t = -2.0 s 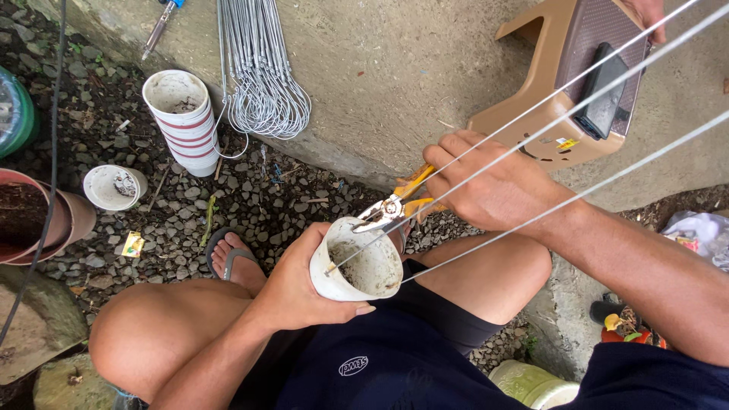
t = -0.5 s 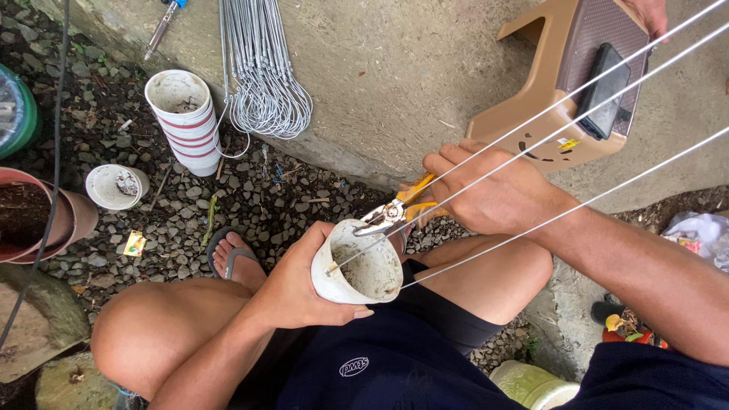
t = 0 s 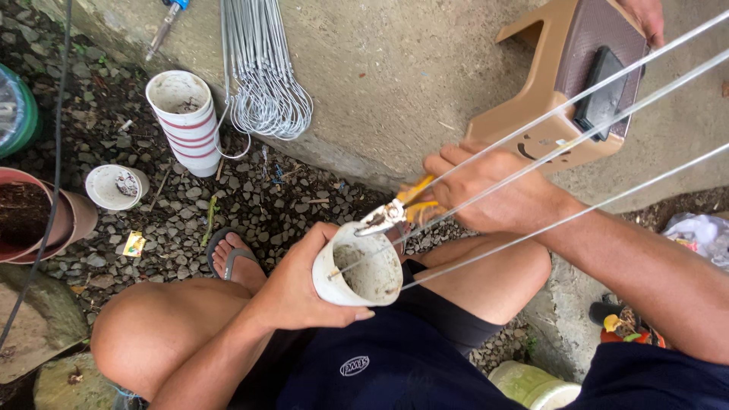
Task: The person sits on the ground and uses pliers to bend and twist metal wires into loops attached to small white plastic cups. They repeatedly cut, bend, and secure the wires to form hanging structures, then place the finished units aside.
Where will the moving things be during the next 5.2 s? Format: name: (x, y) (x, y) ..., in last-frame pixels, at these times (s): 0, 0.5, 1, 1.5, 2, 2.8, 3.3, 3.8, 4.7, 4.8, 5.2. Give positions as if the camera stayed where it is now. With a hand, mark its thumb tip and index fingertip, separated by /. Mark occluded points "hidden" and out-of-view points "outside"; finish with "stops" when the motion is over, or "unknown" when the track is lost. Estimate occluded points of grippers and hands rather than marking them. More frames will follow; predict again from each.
yellow-handled pliers: (399, 211) (414, 135) (407, 98) (430, 120) stops
small white plastic cup: (357, 265) (338, 251) (303, 262) (340, 217) (339, 213) (334, 232) (329, 199) (310, 173) (315, 193) (313, 187) (316, 172)
three-strand wire hanger with hook: (547, 157) (453, 81) (226, 53) (353, 34) (421, 78) (374, 121) (370, 99) (418, 85) (340, 51) (339, 41) (376, 7)
left hand: (364, 313)/(351, 246) (340, 302)/(337, 221) (288, 317)/(329, 227) (307, 244)/(303, 168) (353, 264)/(295, 168) (373, 271)/(313, 186) (362, 226)/(300, 166) (342, 194)/(288, 156) (342, 221)/(298, 167) (342, 212)/(292, 164) (335, 204)/(285, 158)
right hand: (440, 199)/(456, 188) (431, 147)/(438, 144) (380, 125)/(405, 105) (361, 274)/(363, 167) (381, 237)/(381, 186) (379, 242)/(387, 229) (454, 148)/(464, 149) (539, 24)/(514, 40) (343, 218)/(331, 147) (337, 222)/(331, 141) (318, 206)/(328, 129)

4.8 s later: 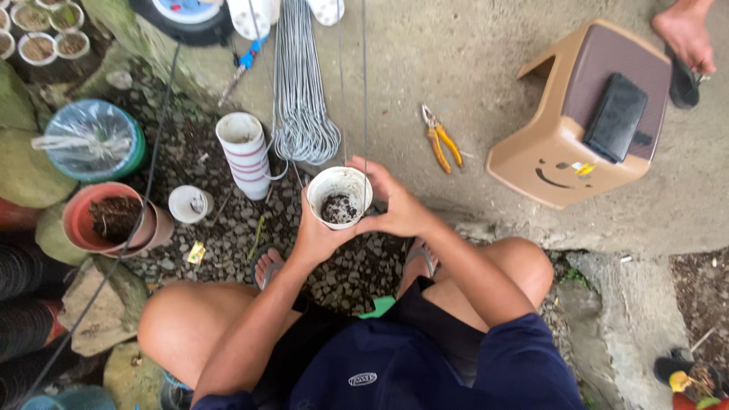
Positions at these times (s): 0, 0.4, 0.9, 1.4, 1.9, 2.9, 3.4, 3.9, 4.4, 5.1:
small white plastic cup: (339, 197) (345, 186) (341, 191) (342, 215) (347, 247) (347, 354) (343, 334) (372, 342) (407, 359) (367, 273)
three-strand wire hanger with hook: (364, 80) (396, 54) (366, 56) (339, 59) (220, 62) (346, 117) (398, 72) (380, 141) (392, 157) (334, 144)
left hand: (365, 222)/(326, 178) (361, 217)/(320, 173) (341, 208)/(307, 159) (345, 212)/(319, 163) outside (351, 154)/(369, 153) (364, 204)/(365, 212) (294, 100)/outside (300, 10)/outside (366, 131)/(382, 119)
right hand: (355, 227)/(356, 158) (344, 215)/(357, 151) (337, 218)/(354, 163) (339, 238)/(351, 187) (342, 270)/(353, 224) (347, 123)/(334, 124) (422, 46)/(391, 65) (375, 142)/(360, 149) (376, 146)/(361, 155) (390, 161)/(441, 40)

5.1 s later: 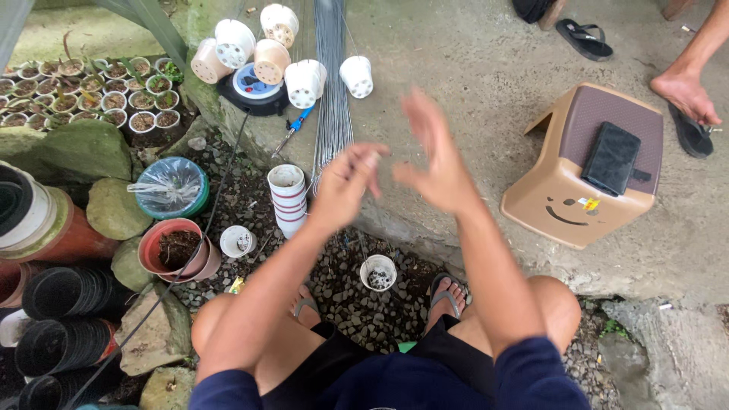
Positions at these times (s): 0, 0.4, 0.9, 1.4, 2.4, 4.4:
small white plastic cup: (378, 273) (372, 258) (369, 250) (371, 150) (339, 62) (340, 85)
three-strand wire hanger with hook: (351, 171) (289, 109) (322, 157) (351, 63) hidden hidden
left hand: (373, 159)/(386, 153) outside/(264, 16) outside (326, 167)/(331, 165) (343, 175)/(344, 170) (265, 187)/(256, 177)
right hand: (391, 179)/(419, 96) (368, 300)/(385, 238) (359, 276)/(376, 237) (371, 158)/(381, 150) (345, 69)/(347, 77) unknown

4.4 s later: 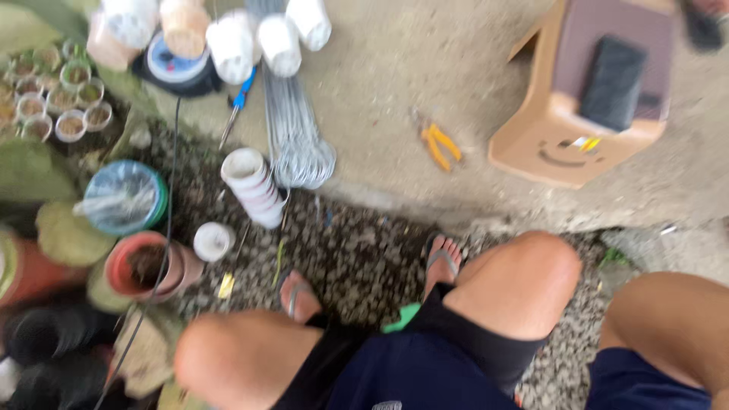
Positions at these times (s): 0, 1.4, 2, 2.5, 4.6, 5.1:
three-strand wire hanger with hook: hidden hidden hidden hidden (294, 319) (193, 404)
left hand: (160, 249)/(139, 241) (204, 325)/(189, 316) (342, 255)/(339, 239) (258, 197)/(246, 184) (293, 293)/(300, 271) outside/(199, 394)

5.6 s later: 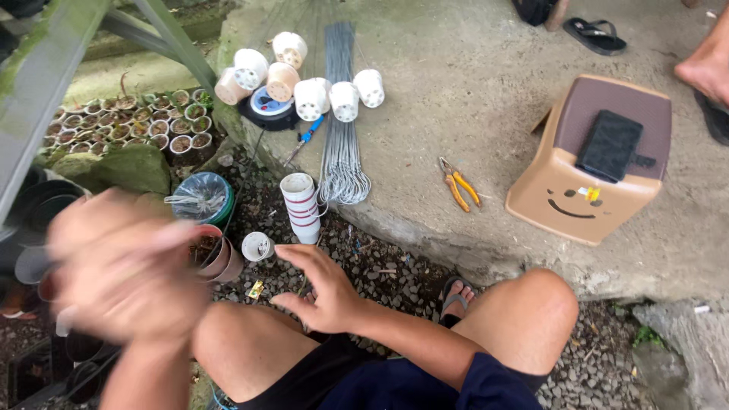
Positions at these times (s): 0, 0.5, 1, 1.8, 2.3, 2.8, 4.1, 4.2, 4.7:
three-strand wire hanger with hook: (275, 219) (324, 132) (344, 129) (347, 126) (336, 128) (332, 137) (315, 133) (321, 136) (326, 140)
left hand: (139, 252)/(173, 229) (326, 127)/(326, 98) (332, 109)/(334, 75) (332, 110)/(347, 67) (329, 125)/(338, 84) (326, 133)/(331, 91) (314, 133)/(311, 107) (317, 137)/(316, 112) (323, 142)/(321, 115)
right hand: (280, 299)/(281, 256) (353, 233)/(342, 220) (364, 219)/(354, 203) (369, 193)/(361, 189) (363, 203)/(362, 197) (351, 204)/(360, 201) (348, 209)/(354, 199) (345, 212)/(352, 202) (336, 212)/(344, 203)

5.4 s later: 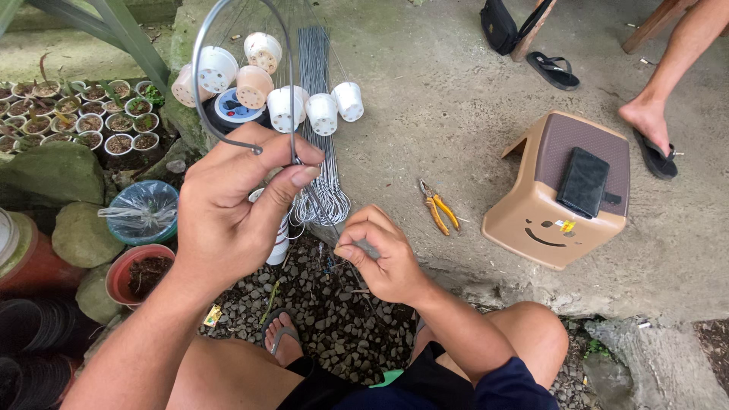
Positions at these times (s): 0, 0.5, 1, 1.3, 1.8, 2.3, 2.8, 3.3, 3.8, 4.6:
three-strand wire hanger with hook: (300, 169) (308, 169) (328, 177) (316, 174) (301, 158) (299, 149) (370, 184) (398, 181) (381, 198) (379, 183)
left hand: (307, 171)/(311, 152) (317, 181)/(316, 153) (341, 187)/(337, 166) (330, 183)/(332, 161) (312, 162)/(314, 149) (300, 132)/(304, 99) (352, 187)/(352, 150) (362, 247)/(365, 236) (355, 254)/(363, 255) (358, 254)/(361, 243)
right hand: (339, 250)/(344, 244) (339, 248)/(344, 235) (326, 252)/(329, 240) (331, 248)/(331, 242) (331, 253)/(331, 248) (347, 299)/(338, 293) (372, 278)/(361, 272) (395, 183)/(388, 178) (376, 161)/(374, 160) (390, 211)/(386, 202)

